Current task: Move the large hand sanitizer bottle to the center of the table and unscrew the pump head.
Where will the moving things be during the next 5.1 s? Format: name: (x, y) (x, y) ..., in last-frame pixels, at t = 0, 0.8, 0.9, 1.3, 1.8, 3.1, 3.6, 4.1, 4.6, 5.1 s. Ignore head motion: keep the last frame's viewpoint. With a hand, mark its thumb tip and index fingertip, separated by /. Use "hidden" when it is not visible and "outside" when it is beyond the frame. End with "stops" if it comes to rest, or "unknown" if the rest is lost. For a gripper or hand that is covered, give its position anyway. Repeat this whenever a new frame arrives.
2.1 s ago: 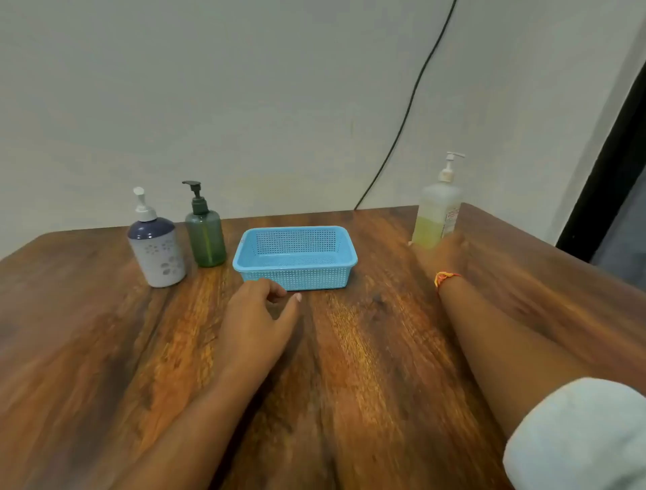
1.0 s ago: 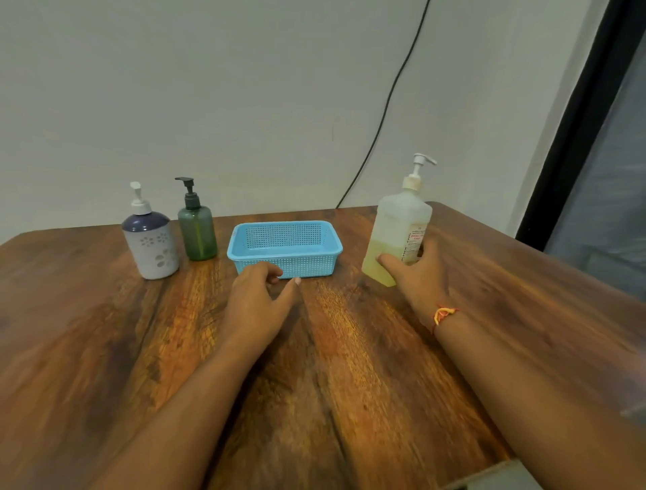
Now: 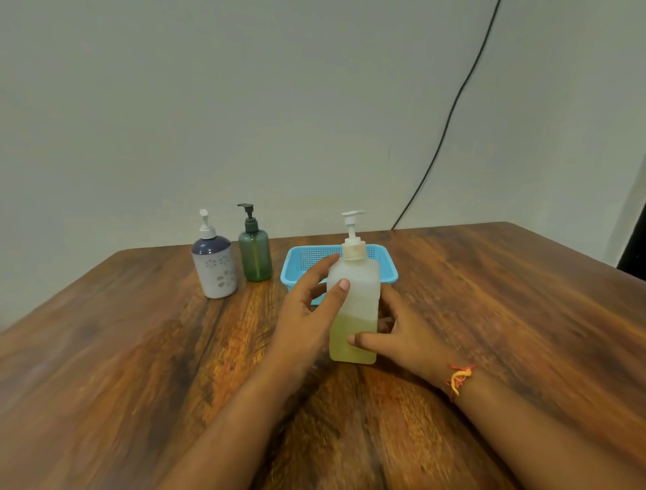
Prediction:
large translucent sanitizer bottle: (354, 308) (364, 305) (366, 305) (368, 306) stops
white pump head with long curved tube: (353, 250) (359, 245) (360, 245) (357, 248) (360, 249) (358, 250) (362, 248) (370, 245) (367, 234) (320, 194)
left hand: (346, 280)/(340, 252) (369, 244)/(361, 241) (370, 243)/(360, 240) (374, 242)/(353, 240) (379, 246)/(368, 243) (377, 246)/(355, 243) (372, 250)/(366, 245) (376, 253)/(373, 240) (375, 239)/(360, 227) (324, 203)/(319, 194)
right hand: (349, 335)/(360, 279) (356, 336)/(362, 279) (355, 336)/(362, 278) (350, 339)/(361, 280) (350, 340)/(364, 280) (350, 340)/(362, 287) (352, 340)/(366, 280) (365, 337)/(375, 276) (368, 337)/(381, 269) (369, 340)/(376, 271)

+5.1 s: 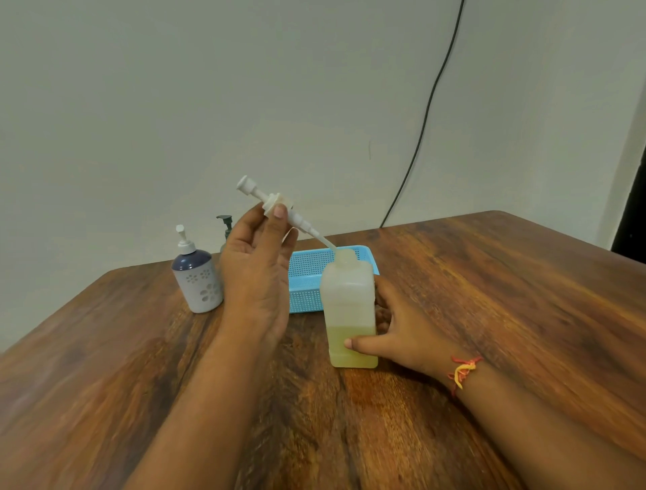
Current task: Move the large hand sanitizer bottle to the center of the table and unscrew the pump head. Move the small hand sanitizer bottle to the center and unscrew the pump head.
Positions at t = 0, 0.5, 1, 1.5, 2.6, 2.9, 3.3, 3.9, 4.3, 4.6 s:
large translucent sanitizer bottle: (349, 313) (351, 311) (355, 310) (386, 296) (397, 286) (398, 287) (384, 293) stops
white pump head with long curved tube: (277, 205) (250, 204) (200, 206) (313, 271) (366, 327) stops
small purple and white floral bottle: (197, 282) (197, 282) (197, 282) (197, 282) (197, 282) (197, 282) (197, 282) (197, 282) (195, 285) (239, 315)
white pump head with short straight tube: (186, 247) (186, 247) (186, 247) (186, 247) (186, 247) (186, 247) (186, 247) (186, 247) (186, 249) (232, 270)
left hand: (281, 213)/(279, 204) (252, 209)/(253, 203) (201, 205)/(207, 203) (319, 271)/(322, 277) (375, 321)/(357, 324) (368, 310)/(350, 317) (315, 280)/(308, 279) (210, 290)/(167, 290) (215, 291)/(189, 284) (251, 327)/(229, 304)
right hand: (345, 347)/(352, 275) (347, 344)/(356, 275) (352, 343)/(360, 276) (377, 319)/(394, 264) (387, 309)/(409, 256) (393, 283)/(427, 242) (329, 277)/(343, 267) (244, 338)/(253, 325) (251, 337)/(260, 320) (250, 333)/(268, 294)

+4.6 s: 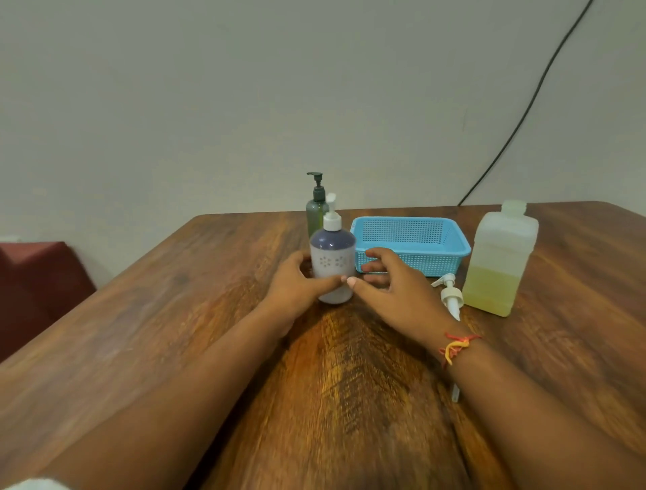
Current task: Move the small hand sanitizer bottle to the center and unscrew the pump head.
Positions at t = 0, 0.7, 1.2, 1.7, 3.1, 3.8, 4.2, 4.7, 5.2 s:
small purple and white floral bottle: (332, 265) (354, 296) (349, 298) (351, 298) (348, 297) (341, 296) (343, 296) (347, 290) (347, 288)
white pump head with short straight tube: (332, 221) (352, 246) (347, 248) (345, 249) (342, 235) (253, 185) (256, 220) (308, 286) (266, 320)
left hand: (343, 277)/(321, 254) (351, 253)/(358, 233) (353, 255)/(348, 236) (360, 253)/(352, 243) (341, 238)/(341, 228) (244, 186)/(251, 184) (247, 211)/(253, 219) (313, 276)/(306, 280) (304, 251)/(306, 258)
right hand: (349, 280)/(364, 249) (341, 296)/(353, 239) (330, 301)/(354, 250) (327, 302)/(356, 254) (327, 304)/(355, 250) (326, 307)/(343, 247) (327, 304)/(347, 247) (335, 295)/(356, 242) (341, 288)/(362, 232)

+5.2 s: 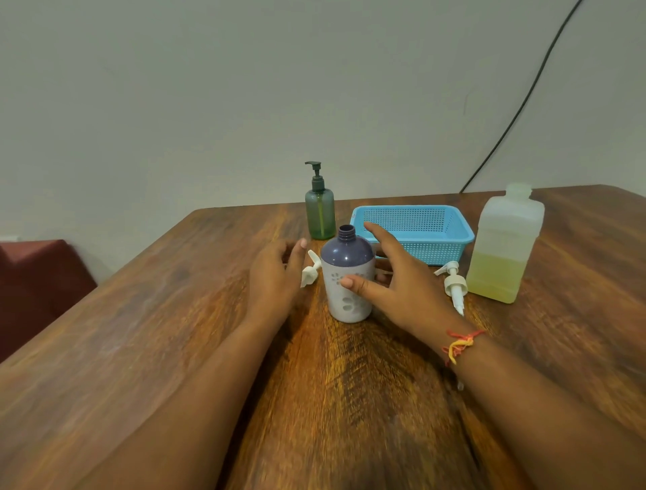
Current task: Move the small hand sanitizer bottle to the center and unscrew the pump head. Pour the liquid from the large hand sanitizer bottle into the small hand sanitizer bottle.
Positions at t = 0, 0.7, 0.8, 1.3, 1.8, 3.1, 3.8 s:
large translucent sanitizer bottle: (505, 247) (505, 247) (524, 222) (522, 226) (425, 220) (403, 222) (413, 216)
left hand: (303, 241)/(306, 248) (372, 280)/(337, 230) (370, 279)/(335, 229) (367, 276)/(329, 228) (361, 273)/(325, 231) (369, 282)/(345, 230) (369, 283)/(347, 229)
right hand: (342, 277)/(362, 220) (469, 212)/(555, 195) (463, 223)/(542, 204) (471, 230)/(533, 206) (392, 243)/(427, 194) (410, 256)/(411, 197) (419, 253)/(409, 191)

